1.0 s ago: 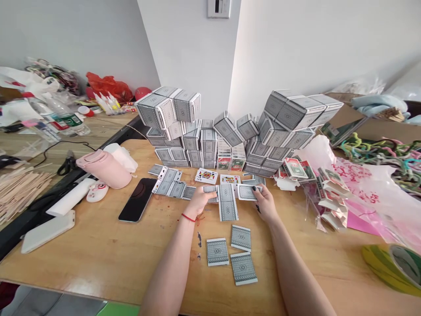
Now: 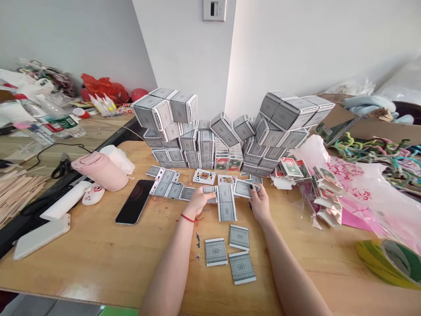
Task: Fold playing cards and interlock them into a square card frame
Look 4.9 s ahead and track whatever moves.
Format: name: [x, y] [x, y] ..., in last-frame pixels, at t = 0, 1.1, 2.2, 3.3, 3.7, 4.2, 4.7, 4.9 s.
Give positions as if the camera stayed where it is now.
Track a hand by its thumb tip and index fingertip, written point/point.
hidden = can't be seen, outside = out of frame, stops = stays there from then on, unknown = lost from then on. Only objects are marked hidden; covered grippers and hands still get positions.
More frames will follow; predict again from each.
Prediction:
gray patterned-back playing card: [244, 189] [242, 194] [238, 197] hidden hidden hidden hidden hidden
right hand: [252, 187]/[251, 190] [247, 190]/[249, 195] [239, 192]/[239, 197] [237, 193]/[234, 195] [236, 193]/[234, 196] unknown

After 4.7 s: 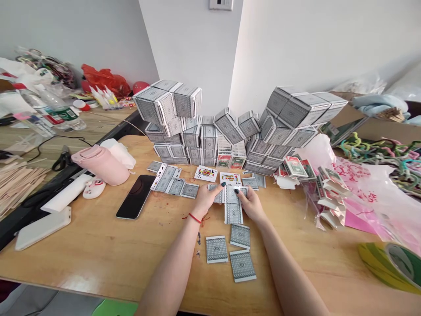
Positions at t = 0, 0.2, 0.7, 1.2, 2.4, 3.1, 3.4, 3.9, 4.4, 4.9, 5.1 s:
interlocked folded playing cards: [230, 202] [229, 202] [228, 203] [226, 195] [219, 198] [220, 197] [221, 198] [241, 172] [226, 191] [226, 182] [225, 184]
left hand: [223, 187]/[222, 190] [222, 185]/[218, 186] [221, 187]/[216, 188] [216, 182]/[215, 174] [217, 185]/[217, 178] [220, 186]/[219, 180] [221, 187]/[221, 178] [207, 178]/[216, 170] [221, 191]/[226, 182] [219, 187]/[218, 183] [219, 186]/[218, 180]
right hand: [238, 190]/[238, 191] [237, 192]/[240, 192] [235, 193]/[238, 194] [239, 190]/[240, 194] [228, 206]/[228, 208] [227, 205]/[227, 208] [227, 203]/[227, 204] [246, 188]/[245, 189] [241, 190]/[241, 178] [241, 189]/[241, 189] [237, 192]/[239, 196]

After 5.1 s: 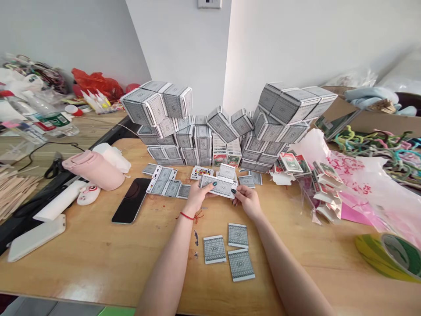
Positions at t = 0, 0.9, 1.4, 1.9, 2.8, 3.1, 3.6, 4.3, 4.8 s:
interlocked folded playing cards: [220, 183] [222, 186] [222, 183] [224, 182] [228, 186] [228, 186] [229, 187] [222, 192] [212, 179]
left hand: [215, 186]/[214, 180] [216, 188]/[215, 186] [219, 187]/[217, 183] [220, 186]/[218, 182] [225, 188]/[224, 182] [226, 190]/[225, 185] [227, 191]/[227, 188] [215, 190]/[222, 186] [208, 184]/[208, 177]
right hand: [233, 191]/[235, 195] [232, 192]/[236, 198] [236, 187]/[235, 194] [242, 186]/[236, 193] [243, 184]/[229, 182] [240, 186]/[232, 183] [240, 188]/[237, 202] [237, 187]/[238, 205] [230, 189]/[230, 180]

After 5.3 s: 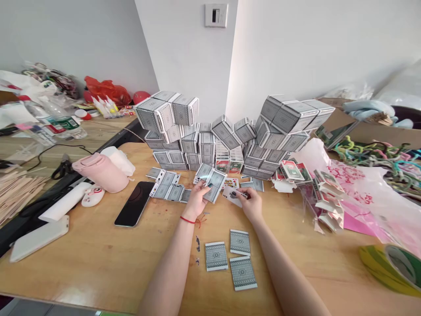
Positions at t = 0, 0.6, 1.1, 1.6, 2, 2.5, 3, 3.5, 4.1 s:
interlocked folded playing cards: [212, 183] [215, 183] [216, 186] [216, 188] [219, 190] [223, 194] [224, 197] [225, 200] [224, 202]
left hand: [212, 188]/[212, 181] [216, 189]/[215, 185] [216, 189]/[216, 191] [217, 191]/[216, 193] [219, 193]/[217, 196] [223, 196]/[222, 200] unknown
right hand: [237, 192]/[238, 193] [240, 191]/[238, 194] [239, 193]/[236, 198] [239, 193]/[236, 198] [240, 193]/[237, 198] [241, 192]/[239, 199] [241, 193]/[242, 194] [241, 192]/[244, 197] [239, 193]/[244, 200]

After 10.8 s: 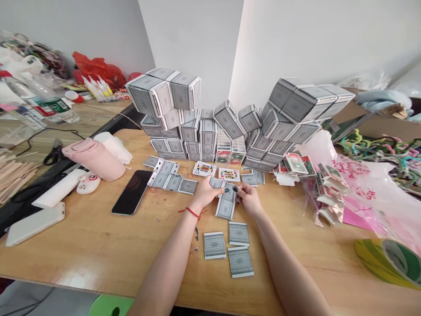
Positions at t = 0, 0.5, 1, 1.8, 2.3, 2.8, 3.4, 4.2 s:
interlocked folded playing cards: [224, 197] [227, 191] [229, 188] [221, 176] [222, 178] [218, 177] [214, 175] [205, 170]
colorful face card: [229, 174] [229, 174] hidden hidden hidden [234, 177] [241, 173] [231, 187]
left hand: [224, 192]/[217, 185] [223, 183]/[217, 178] unknown
right hand: [234, 187]/[240, 192] [234, 187]/[238, 195] [238, 184]/[239, 193] [233, 184]/[233, 173] [234, 182]/[237, 172] [232, 184]/[236, 171] [246, 178]/[246, 180] [239, 189]/[240, 188]

